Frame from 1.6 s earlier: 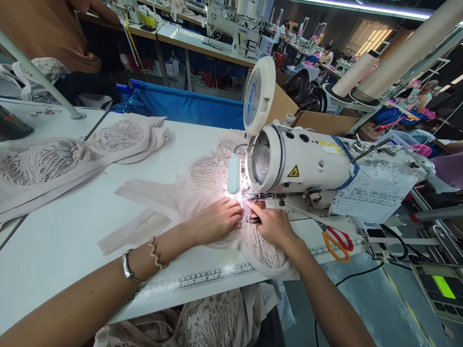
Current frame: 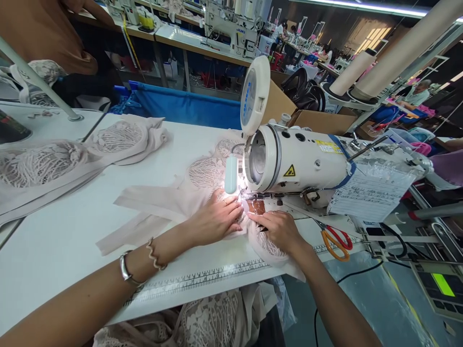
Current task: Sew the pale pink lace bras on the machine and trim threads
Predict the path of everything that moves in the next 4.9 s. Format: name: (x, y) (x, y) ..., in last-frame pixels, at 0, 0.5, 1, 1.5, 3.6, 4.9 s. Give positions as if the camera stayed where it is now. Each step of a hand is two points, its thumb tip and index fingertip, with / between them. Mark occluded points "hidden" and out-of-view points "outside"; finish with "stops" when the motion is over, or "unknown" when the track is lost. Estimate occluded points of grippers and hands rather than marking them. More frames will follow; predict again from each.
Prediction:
pale pink lace bra: (226, 148) (226, 148) (226, 148) (189, 146) outside hidden
small black thread snips: (262, 228) (260, 217) (261, 210) (231, 263) hidden hidden
left hand: (243, 224)/(242, 213) (239, 214)/(241, 204) (230, 191)/(231, 190) (159, 111)/(173, 126) unknown
right hand: (268, 220)/(248, 215) (264, 214)/(245, 207) (261, 207)/(254, 199) (223, 260)/(216, 263) outside unknown

